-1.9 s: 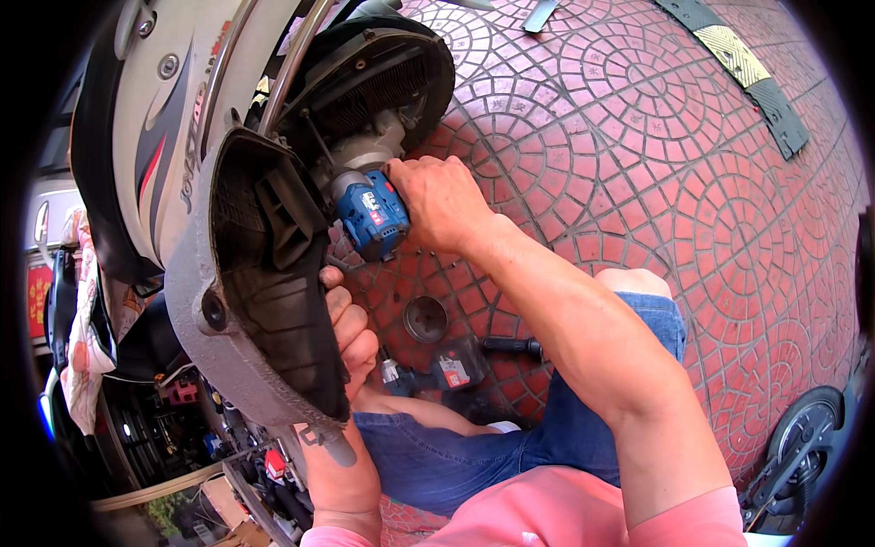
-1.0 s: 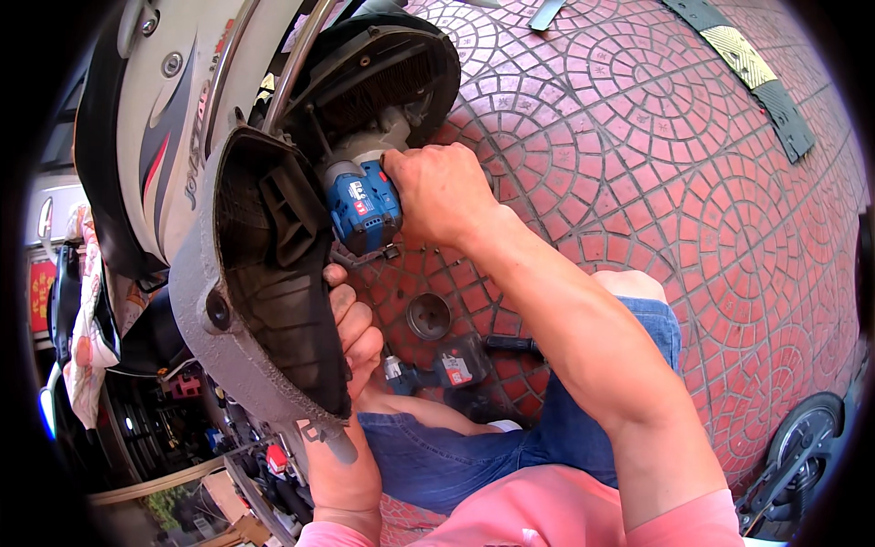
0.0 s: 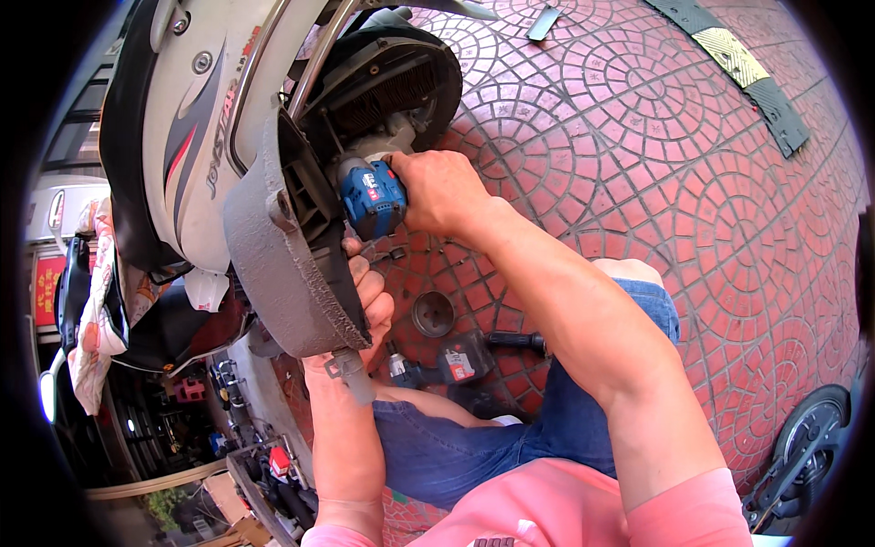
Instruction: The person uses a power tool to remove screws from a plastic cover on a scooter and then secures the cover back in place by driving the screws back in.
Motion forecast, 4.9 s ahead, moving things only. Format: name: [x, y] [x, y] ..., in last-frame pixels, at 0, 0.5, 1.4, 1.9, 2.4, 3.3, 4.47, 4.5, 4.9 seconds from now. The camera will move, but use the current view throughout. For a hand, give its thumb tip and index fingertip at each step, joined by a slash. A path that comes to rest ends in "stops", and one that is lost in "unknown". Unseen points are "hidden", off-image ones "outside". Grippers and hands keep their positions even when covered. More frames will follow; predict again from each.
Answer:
blue cordless impact driver with long bit: [370, 196] [547, 84] [592, 304] [597, 288] [610, 279] [599, 273] [581, 293] stops
dark gray plastic air filter cover: [291, 239] [386, 138] [377, 120] [376, 116] [375, 119] [379, 119] stops
handful of small dark screws: hidden hidden [433, 184] [437, 177] [437, 175] hidden [452, 153] stops
left hand: [314, 255]/[350, 242] [365, 227]/[382, 218] [415, 159]/[421, 152] [418, 151]/[420, 147] [415, 151]/[415, 148] [408, 143]/[413, 140] [411, 131]/[421, 119] stops
right hand: [405, 200]/[398, 175] [514, 128]/[525, 114] [589, 336]/[576, 297] [573, 326]/[580, 298] [597, 324]/[593, 292] [553, 319]/[558, 284] [571, 304]/[564, 263] stops

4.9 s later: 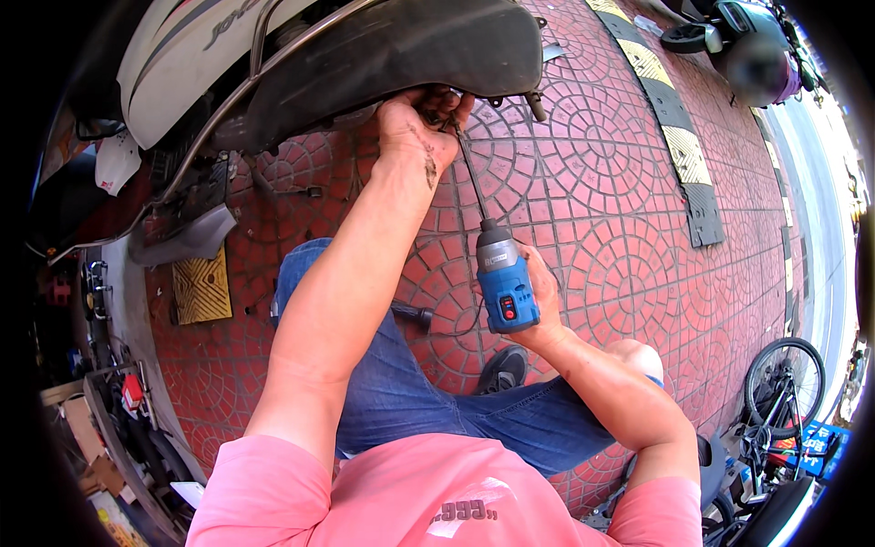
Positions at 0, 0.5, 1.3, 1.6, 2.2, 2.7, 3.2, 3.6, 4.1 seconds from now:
blue cordless impact driver with long bit: [505, 280] [547, 279] [518, 138] [461, 149] [461, 139] [448, 130] [451, 110] [458, 103] [461, 106]
dark gray plastic air filter cover: [403, 59] [405, 61] [408, 107] [395, 122] [390, 130] [390, 135] [393, 132] stops
handful of small dark screws: [442, 120] [423, 134] hidden hidden hidden hidden hidden hidden hidden
left hand: [416, 82]/[434, 79] [405, 107]/[417, 105] [304, 128]/[358, 108] [291, 137]/[345, 113] [284, 147]/[337, 124] stops
right hand: [491, 288]/[499, 248] [506, 249]/[537, 210] [510, 143]/[529, 115] [461, 153]/[461, 120] [456, 153]/[458, 116] [440, 147]/[448, 115] [437, 137]/[448, 104] [453, 120]/[462, 96] [422, 127]/[437, 108]

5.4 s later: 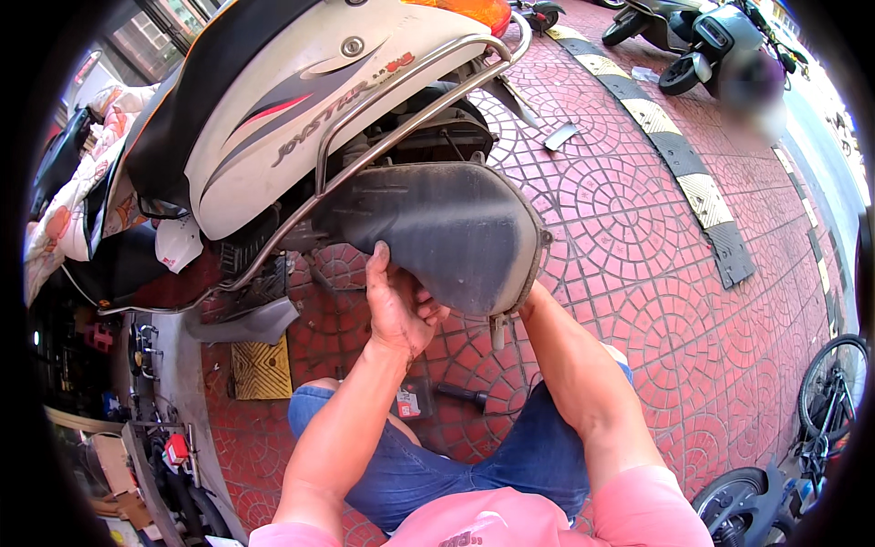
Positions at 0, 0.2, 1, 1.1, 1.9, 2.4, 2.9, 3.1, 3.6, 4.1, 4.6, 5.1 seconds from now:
blue cordless impact driver with long bit: [554, 207] [563, 207] [635, 325] [627, 329] [631, 266] [626, 277] [628, 291] [628, 294] [613, 316] [599, 343] stops
dark gray plastic air filter cover: [435, 232] [444, 219] [470, 186] [472, 185] [408, 211] stops
handful of small dark screws: hidden hidden [473, 234] [474, 232] hidden hidden hidden hidden [502, 242] [464, 209] [464, 206] [473, 205]
left hand: [375, 242]/[433, 252] [394, 230]/[448, 251] [466, 209]/[475, 209] [467, 207]/[475, 208] [613, 290]/[614, 300] [621, 310]/[608, 311] [621, 335]/[611, 316] [621, 336]/[611, 317] [486, 217]/[506, 221] [445, 190]/[460, 189] [437, 186]/[461, 191] [442, 183]/[471, 191]
right hand: [480, 230]/[470, 220] [520, 216]/[517, 204] [606, 336]/[616, 293] [599, 345]/[609, 296] [625, 273]/[641, 243] [620, 277]/[635, 246] [611, 285]/[634, 247] [615, 284]/[637, 249] [593, 328]/[598, 293] [587, 355]/[582, 325] [586, 355]/[585, 323] [587, 353]/[588, 320]

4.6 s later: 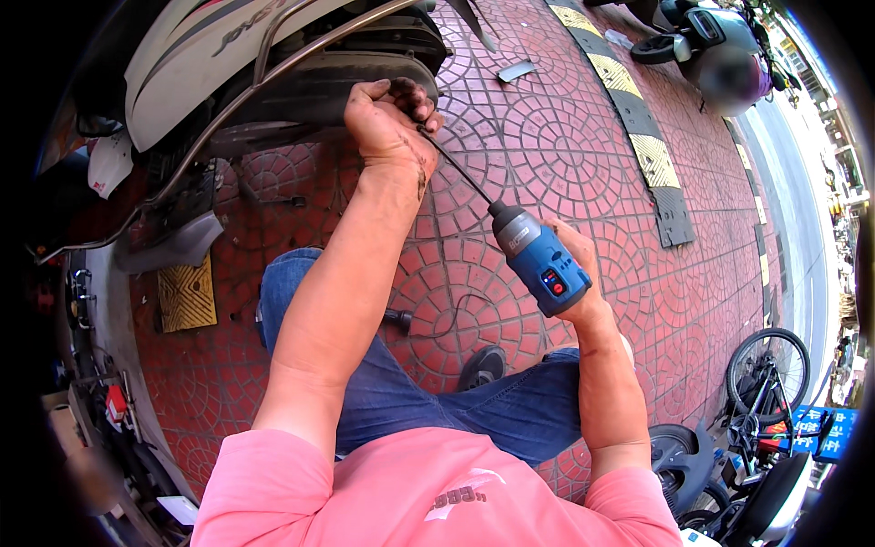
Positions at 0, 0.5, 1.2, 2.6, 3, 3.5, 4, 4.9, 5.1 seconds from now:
blue cordless impact driver with long bit: [539, 260] [537, 259] [505, 261] [476, 181] [439, 170] [431, 163] stops
dark gray plastic air filter cover: [323, 90] [323, 90] [323, 90] [369, 127] [348, 147] [339, 162] [346, 163] [349, 169] [355, 169]
left hand: [380, 80]/[405, 87] [386, 74]/[416, 86] [352, 72]/[400, 70] [364, 157]/[391, 181] [326, 160]/[367, 202] [316, 173]/[342, 200] [321, 182]/[350, 204] [335, 191]/[356, 211] [344, 193]/[361, 213]
right hand: [522, 272]/[523, 237] [523, 270]/[527, 234] [500, 260]/[509, 222] [488, 191]/[494, 164] [455, 182]/[457, 154] [448, 172]/[448, 149] [447, 171]/[450, 148] [440, 169]/[440, 151] [441, 171]/[441, 151]

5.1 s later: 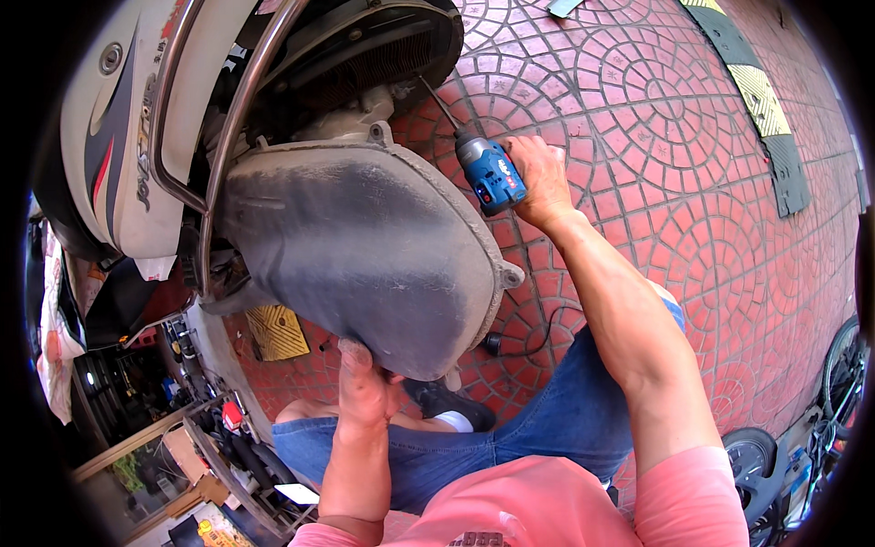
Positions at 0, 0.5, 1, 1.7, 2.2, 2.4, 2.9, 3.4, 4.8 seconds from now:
blue cordless impact driver with long bit: [489, 172] [490, 169] [490, 166] [495, 160] [530, 153] [545, 151] [668, 180] [602, 297] [592, 283]
dark gray plastic air filter cover: [369, 252] [374, 252] [378, 251] [379, 234] [379, 196] [371, 155] [345, 104] stops
handful of small dark screws: hidden hidden hidden hidden hidden hidden [460, 210] [452, 202] [431, 192]
left hand: [341, 348]/[395, 302] [350, 357]/[385, 296] [363, 345]/[392, 302] [363, 328]/[418, 325] [386, 279]/[431, 288] [424, 217]/[441, 240] [450, 206]/[459, 189] [437, 179]/[452, 176] [405, 170]/[417, 164]
right hand: [503, 175]/[497, 149] [500, 169]/[494, 147] [497, 168]/[495, 148] [497, 171]/[490, 137] [501, 186]/[492, 146] [549, 174]/[555, 142] [608, 203]/[625, 179] [565, 330]/[577, 308] [552, 329]/[553, 292]

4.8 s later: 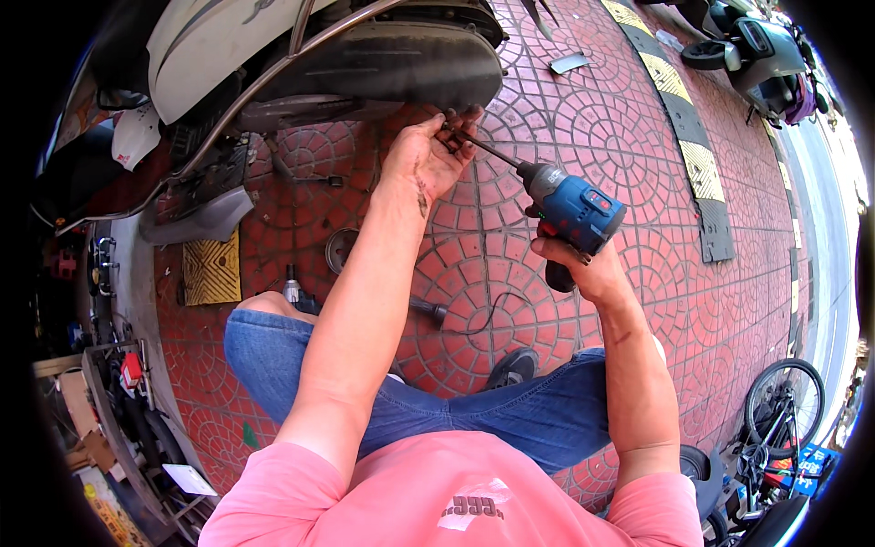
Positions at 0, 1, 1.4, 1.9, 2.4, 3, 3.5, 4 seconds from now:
blue cordless impact driver with long bit: [571, 209] [587, 217] [612, 217] [617, 220] [610, 214] [638, 239] [689, 231] [675, 236]
dark gray plastic air filter cover: [383, 67] [383, 67] [388, 68] [462, 25] [424, 50] [490, 41] [468, 41] [410, 58]
handful of small dark screws: [451, 138] [407, 139] [399, 124] hidden hidden hidden hidden hidden
left hand: [437, 116]/[452, 112] [399, 97]/[406, 101] [375, 87]/[401, 93] [440, 46]/[501, 47] [424, 65]/[440, 73] [437, 74]/[502, 85] [467, 62]/[482, 80] [437, 76]/[431, 64]
right hand: [535, 246]/[539, 217] [561, 230]/[564, 205] [571, 220]/[584, 207] [570, 225]/[577, 210] [564, 223]/[572, 216] [583, 231]/[602, 192] [640, 214]/[652, 194] [623, 225]/[638, 203]

